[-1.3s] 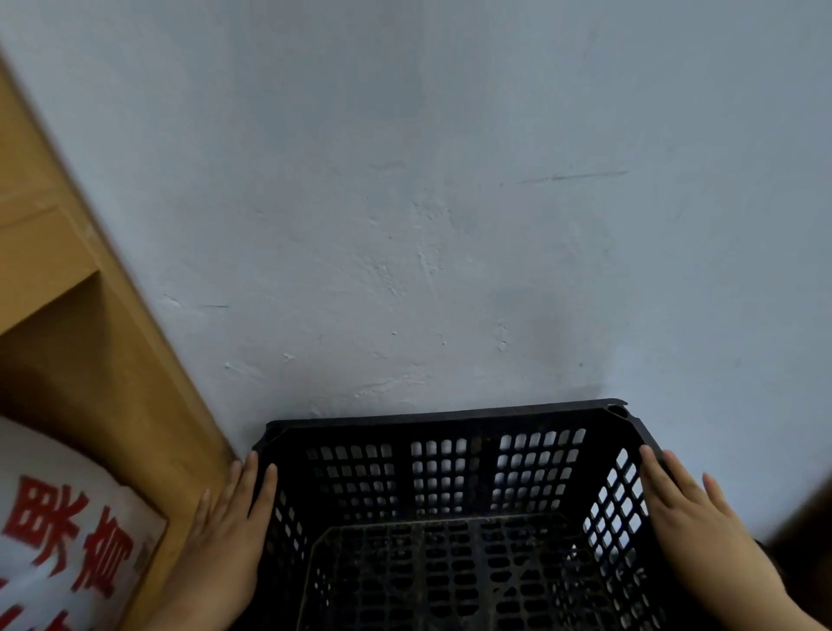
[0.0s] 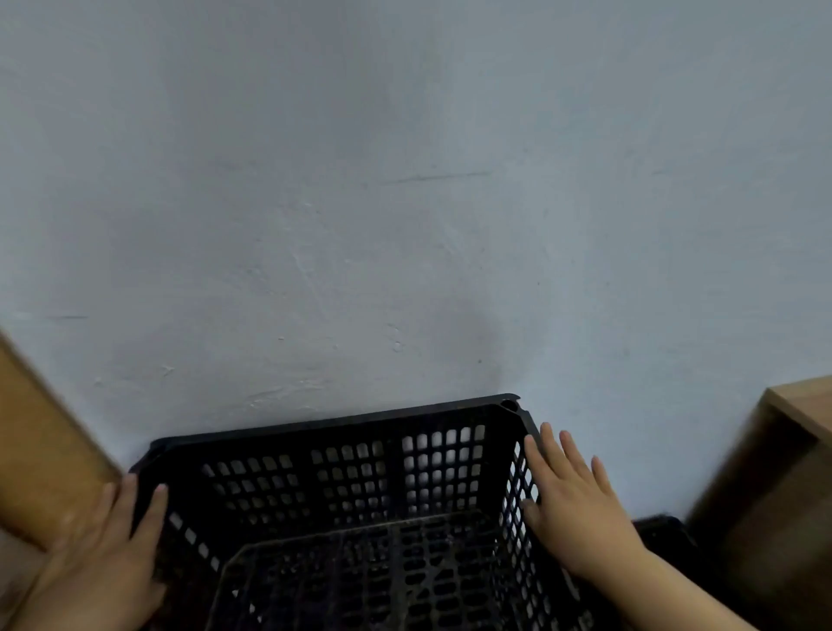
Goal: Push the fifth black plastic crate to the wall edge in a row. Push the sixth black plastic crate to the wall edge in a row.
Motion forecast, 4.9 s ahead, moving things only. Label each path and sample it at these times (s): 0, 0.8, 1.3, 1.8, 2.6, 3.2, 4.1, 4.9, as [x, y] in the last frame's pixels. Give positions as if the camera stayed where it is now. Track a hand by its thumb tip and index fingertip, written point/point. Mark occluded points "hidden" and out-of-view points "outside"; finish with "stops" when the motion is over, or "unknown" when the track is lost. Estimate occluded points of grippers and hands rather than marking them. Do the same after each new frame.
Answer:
black plastic crate: [673, 559] [673, 559] [673, 559] [689, 607] outside hidden hidden [276, 403]
left hand: [173, 573]/[163, 470] [624, 528]/[604, 462] outside/[543, 594] outside/[533, 593] outside unknown
right hand: [531, 482]/[529, 426] [819, 537]/[810, 485] [728, 604]/[712, 560] [742, 624]/[708, 581] outside unknown

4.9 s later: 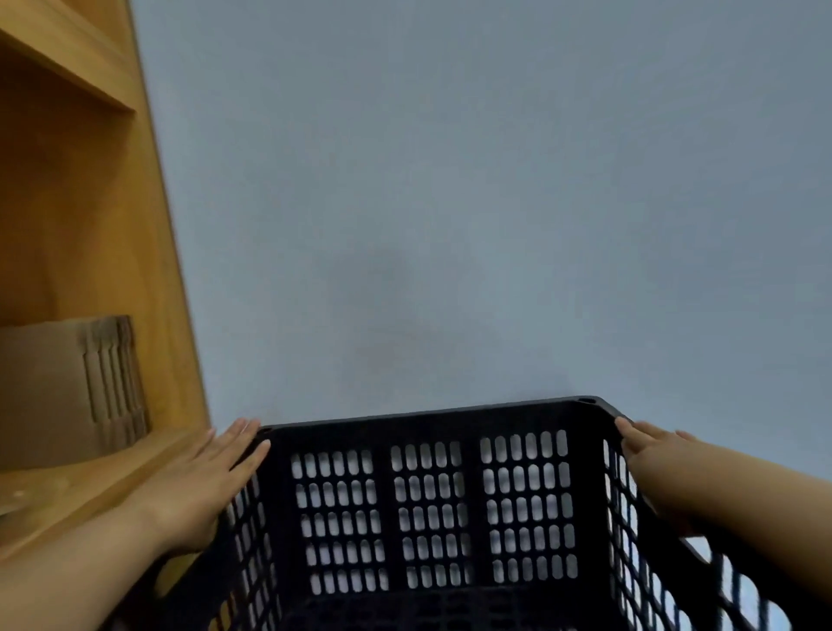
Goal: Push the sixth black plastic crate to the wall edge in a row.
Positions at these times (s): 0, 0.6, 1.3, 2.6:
black plastic crate: [435, 559] outside outside outside
left hand: [214, 490]/[272, 422] [191, 554]/[238, 452] [180, 557]/[240, 454] [184, 555]/[226, 452]
right hand: [647, 489]/[615, 458] [678, 515]/[630, 430] [683, 496]/[640, 426] [682, 504]/[632, 436]

